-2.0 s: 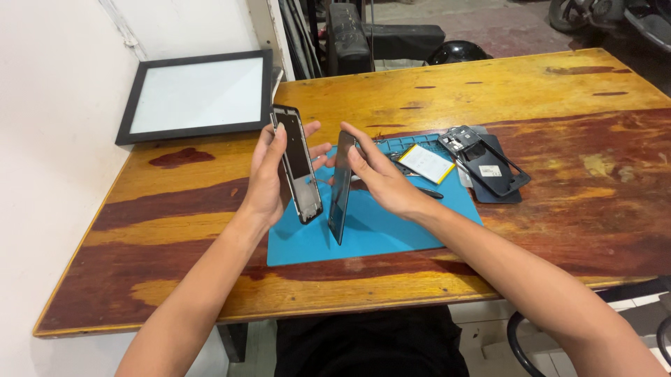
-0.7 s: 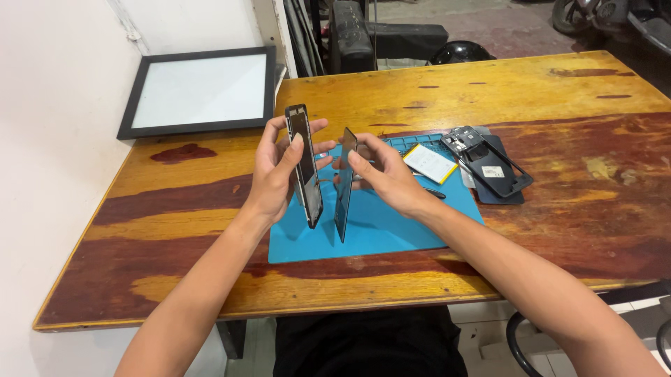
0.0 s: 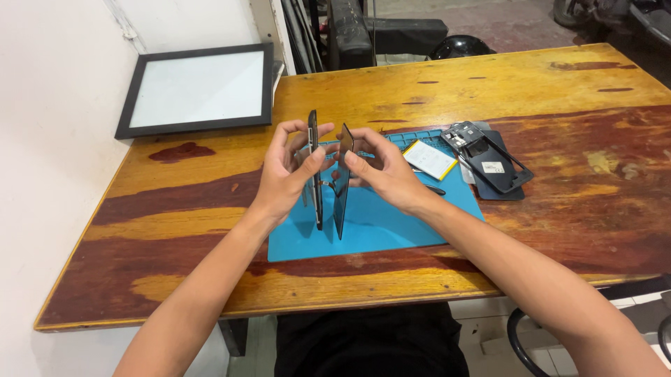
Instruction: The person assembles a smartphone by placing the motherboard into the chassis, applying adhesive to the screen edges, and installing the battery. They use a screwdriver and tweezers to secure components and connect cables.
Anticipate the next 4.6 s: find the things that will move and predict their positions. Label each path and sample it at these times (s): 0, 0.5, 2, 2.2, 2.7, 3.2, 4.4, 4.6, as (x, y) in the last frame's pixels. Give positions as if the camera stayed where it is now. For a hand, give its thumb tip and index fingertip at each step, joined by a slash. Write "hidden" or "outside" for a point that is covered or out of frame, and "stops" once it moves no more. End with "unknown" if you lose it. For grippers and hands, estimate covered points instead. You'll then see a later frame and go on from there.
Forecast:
phone chassis with motherboard: (316, 170) (325, 175) (331, 174) stops
left hand: (320, 151)/(311, 128) (335, 168)/(320, 138) (339, 178)/(324, 135) (342, 180)/(326, 138) (345, 183)/(326, 138) (346, 183)/(326, 137) stops
right hand: (348, 155)/(339, 140) (343, 160)/(334, 142) (339, 167)/(332, 140) stops

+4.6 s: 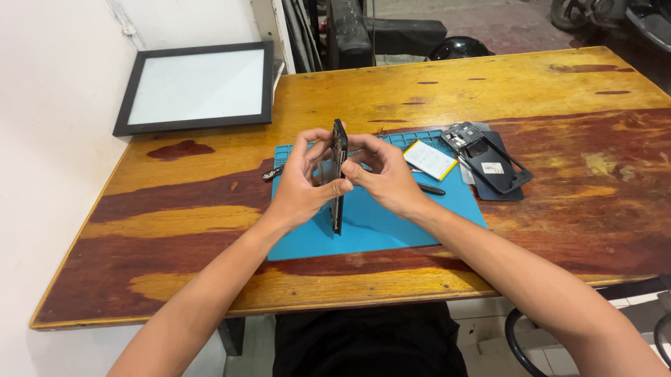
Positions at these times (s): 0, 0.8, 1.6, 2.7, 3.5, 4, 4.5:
phone chassis with motherboard: (335, 175) (335, 175) (337, 172) (356, 138) (342, 159) (342, 156) (334, 158)
left hand: (351, 187)/(332, 136) (351, 186)/(331, 136) (341, 159)/(326, 133) (341, 165)/(343, 150) (338, 157)/(342, 145) (344, 164)/(347, 147) (328, 155)/(333, 146)
right hand: (342, 167)/(338, 143) (346, 164)/(336, 148) (346, 156)/(332, 156) (378, 118)/(364, 123) (360, 145)/(348, 151) (363, 140)/(352, 146) (351, 153)/(350, 118)

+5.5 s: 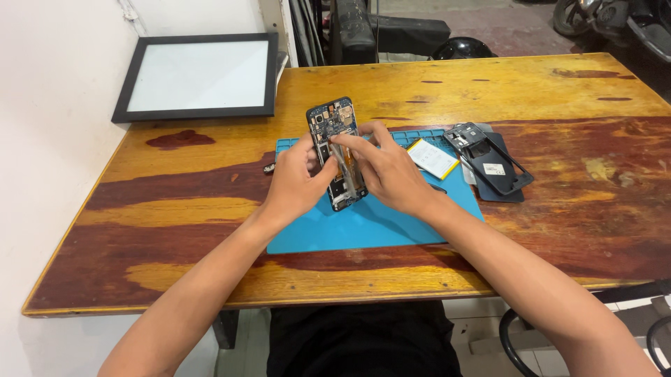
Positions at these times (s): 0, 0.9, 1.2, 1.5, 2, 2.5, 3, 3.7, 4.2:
white battery with yellow edges: (433, 158) (433, 158) (433, 158) (433, 158) (433, 158) (426, 161) (415, 139) (357, 165) (349, 173)
left hand: (335, 157)/(336, 141) (334, 155)/(336, 142) (330, 154)/(332, 146) (332, 147)/(338, 138) (334, 154)/(336, 146) (319, 145)/(322, 139) (323, 150)/(324, 139) (337, 165)/(342, 144) (337, 157)/(340, 147)
right hand: (357, 158)/(334, 137) (355, 166)/(331, 138) (352, 164)/(337, 134) (348, 154)/(357, 115) (342, 166)/(350, 121) (419, 167)/(428, 153) (408, 133)/(416, 121) (359, 150)/(363, 143) (345, 161)/(352, 150)

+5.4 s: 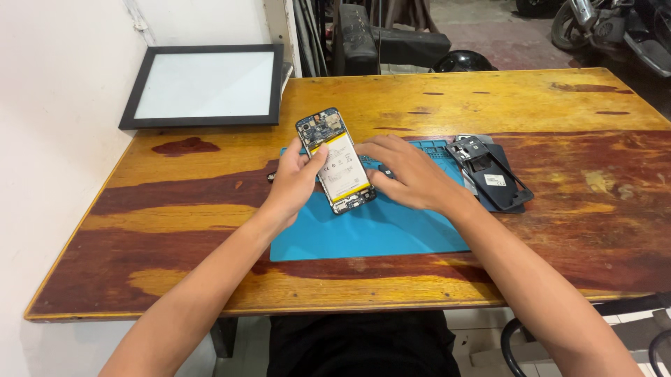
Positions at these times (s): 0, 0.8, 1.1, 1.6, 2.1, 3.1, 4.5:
left hand: (324, 148)/(328, 142) (327, 150)/(330, 144) (327, 148)/(330, 141) (324, 146)/(327, 138) (322, 145)/(324, 133) (327, 147)/(327, 133) (338, 156)/(332, 136)
right hand: (371, 175)/(354, 150) (365, 176)/(360, 148) (365, 171)/(360, 146) (365, 158)/(356, 140) (363, 154)/(355, 142) (358, 157)/(359, 138) (348, 176)/(344, 133)

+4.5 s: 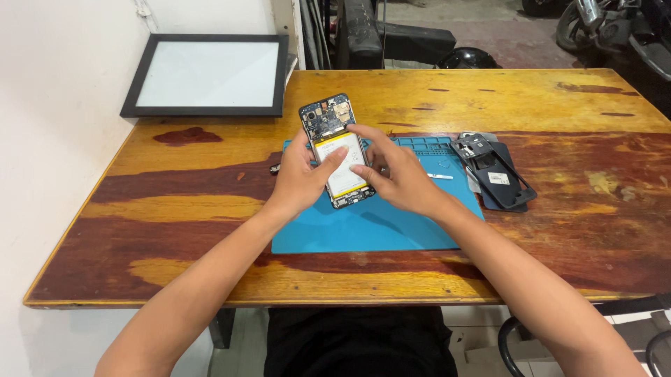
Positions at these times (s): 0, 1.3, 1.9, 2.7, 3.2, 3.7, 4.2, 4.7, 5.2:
phone chassis with motherboard: (338, 151) (337, 153) (334, 154) (341, 151) (350, 158) (362, 172) (364, 176) (347, 157) (278, 132)
white battery with yellow edges: (341, 165) (341, 168) (338, 168) (346, 161) (354, 171) (363, 184) (365, 188) (351, 168) (286, 139)
left hand: (345, 150)/(339, 129) (345, 154)/(339, 131) (342, 153)/(338, 131) (339, 152)/(339, 139) (348, 157)/(347, 138) (356, 169)/(360, 158) (359, 174)/(364, 159) (343, 154)/(342, 138) (275, 115)/(293, 108)
right hand: (355, 170)/(351, 127) (354, 171)/(352, 127) (349, 178)/(351, 129) (338, 197)/(360, 121) (372, 140)/(367, 157) (373, 141)/(378, 162) (369, 147)/(369, 163) (359, 152)/(354, 160) (373, 149)/(380, 154)

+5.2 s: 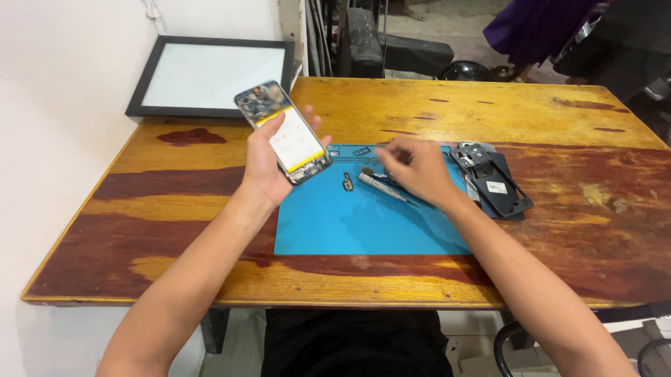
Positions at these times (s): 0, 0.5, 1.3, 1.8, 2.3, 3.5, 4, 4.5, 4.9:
phone chassis with motherboard: (283, 133) (298, 143) (298, 148) (299, 136) (310, 133) stops
white battery with yellow edges: (290, 140) (305, 153) (306, 156) (314, 144) (324, 137) stops
small metal bracket: (347, 182) (344, 182) (331, 182) (341, 167) (361, 150) stops
left hand: (280, 116)/(298, 110) (306, 139)/(319, 131) (294, 133)/(320, 124) (309, 128)/(310, 108) (339, 145)/(327, 116) stops
right hand: (376, 152)/(382, 157) (352, 191)/(355, 186) (346, 187)/(340, 166) (345, 178)/(344, 169) (363, 161)/(360, 161) (362, 161)/(366, 161) (360, 161)/(365, 161) (361, 161)/(366, 162) (361, 163)/(361, 148)

